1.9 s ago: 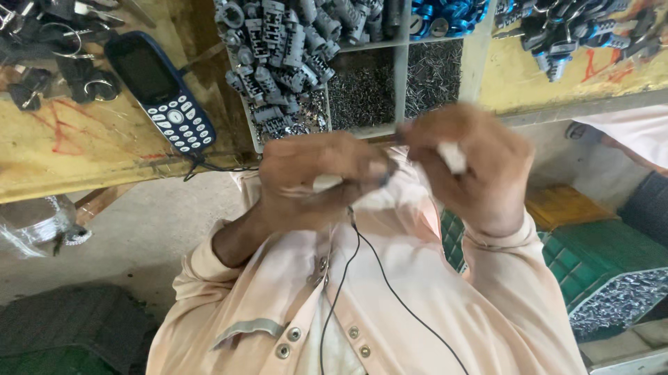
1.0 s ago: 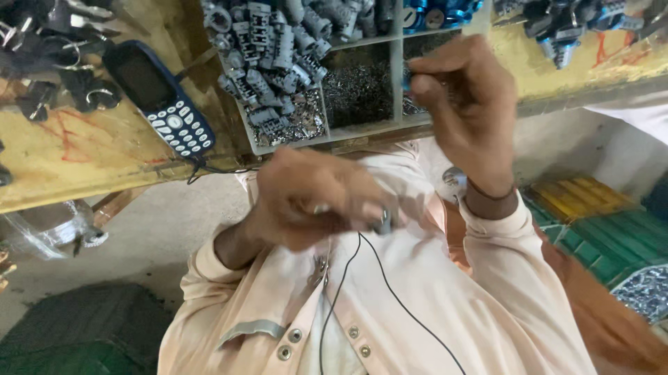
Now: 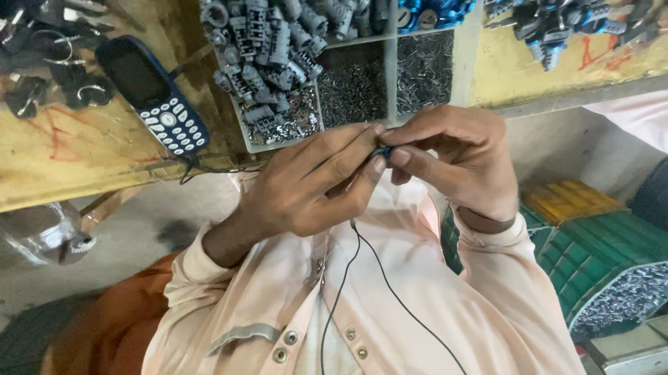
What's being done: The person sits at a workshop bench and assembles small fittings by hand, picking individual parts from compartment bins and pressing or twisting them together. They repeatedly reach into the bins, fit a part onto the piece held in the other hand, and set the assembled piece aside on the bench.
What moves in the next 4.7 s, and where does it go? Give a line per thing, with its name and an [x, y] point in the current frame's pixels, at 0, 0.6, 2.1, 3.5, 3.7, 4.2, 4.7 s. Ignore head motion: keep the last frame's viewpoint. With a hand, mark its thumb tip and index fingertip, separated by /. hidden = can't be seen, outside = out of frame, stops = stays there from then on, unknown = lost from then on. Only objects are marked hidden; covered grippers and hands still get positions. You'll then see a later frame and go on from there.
grey lock cylinder: [376, 156] [363, 160] [599, 169] hidden hidden hidden hidden
blue metal cap: [385, 153] [375, 160] [632, 175] hidden hidden hidden hidden
bunch of blue-capped lock cylinders with keys: [564, 25] [564, 25] [520, 140] hidden hidden hidden hidden
left hand: [369, 164]/[366, 167] [376, 161]/[375, 143] [386, 147]/[393, 104] [316, 130]/[320, 116] [323, 128]/[322, 114] [331, 118]/[336, 99] [334, 118]/[341, 104]
right hand: [395, 156]/[392, 137] [458, 113]/[456, 89] [567, 208]/[590, 148] [387, 95]/[393, 82] [373, 96]/[379, 82] [371, 96]/[370, 88] [367, 102]/[370, 92]

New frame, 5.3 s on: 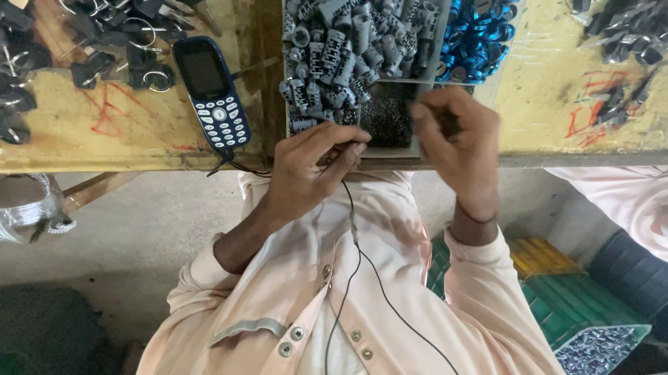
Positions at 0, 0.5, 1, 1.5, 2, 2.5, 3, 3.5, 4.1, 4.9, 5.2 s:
grey lock cylinder: hidden hidden hidden hidden hidden hidden hidden hidden hidden [406, 55] [395, 155]
tiny metal pin: hidden hidden hidden hidden hidden hidden [448, 140] [397, 166] [396, 162] [390, 176] [392, 173]
left hand: [358, 148]/[363, 135] [357, 153]/[363, 142] [368, 151]/[374, 139] [385, 167]/[398, 153] [372, 174]/[394, 159] [373, 163]/[374, 155] [377, 165]/[378, 156] [385, 166]/[390, 160] [388, 167]/[389, 158] [380, 180]/[383, 178] [381, 172]/[385, 169]
right hand: [424, 114]/[425, 114] [423, 143]/[427, 128] [399, 143]/[400, 136] [400, 166]/[395, 158] [392, 171]/[396, 163] [427, 135]/[433, 129] [456, 134]/[467, 131] [401, 171]/[411, 162] [399, 166]/[410, 161] [418, 76]/[425, 56] [398, 160]/[402, 126]

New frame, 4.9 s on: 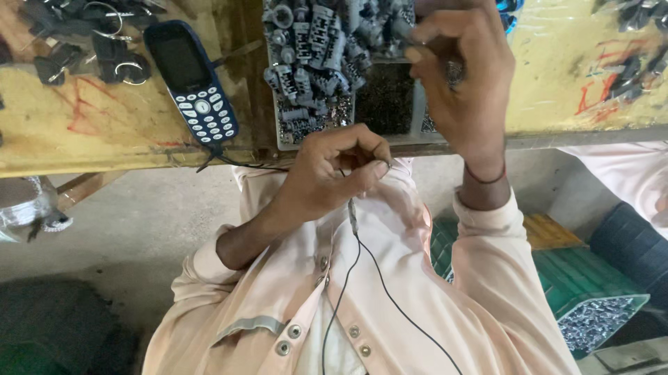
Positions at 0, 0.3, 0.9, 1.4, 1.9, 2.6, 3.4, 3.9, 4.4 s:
grey lock cylinder: [403, 31] [394, 141] [399, 144] [396, 143] [382, 145] [384, 155] [394, 149] [386, 159] [372, 137]
blue metal cap: hidden hidden hidden hidden hidden hidden [407, 158] [395, 159] [384, 137]
left hand: [379, 168]/[382, 165] [379, 160]/[384, 157] [381, 157]/[379, 153] [378, 151]/[373, 151] [375, 146]/[367, 143] [383, 158]/[384, 148] [388, 164]/[386, 157] [387, 169]/[401, 141] [384, 148]/[387, 126]
right hand: [416, 55]/[423, 32] [397, 146]/[400, 110] [401, 145]/[399, 128] [410, 133]/[402, 125] [402, 148]/[391, 134] [474, 57]/[479, 49] [420, 161]/[420, 145] [403, 164]/[404, 140] [550, 17]/[565, 5]

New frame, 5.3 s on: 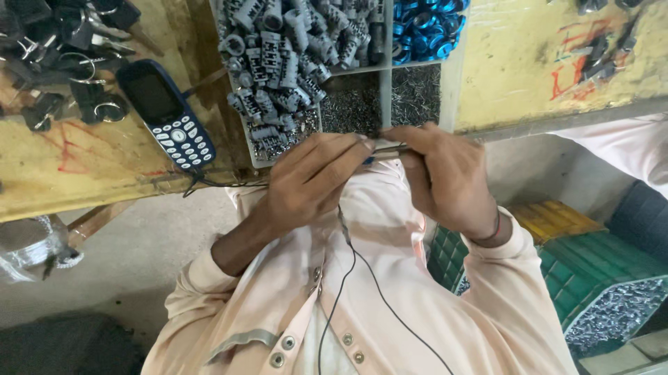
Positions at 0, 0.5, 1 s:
grey lock cylinder: [364, 155] [400, 200] hidden
blue metal cap: [371, 157] [413, 194] hidden
key with black head: [394, 148] [425, 189] hidden
left hand: [360, 166]/[363, 144] [372, 210]/[375, 172] [344, 144]/[348, 132]
right hand: [406, 151]/[398, 137] [430, 186]/[382, 151] [529, 9]/outside

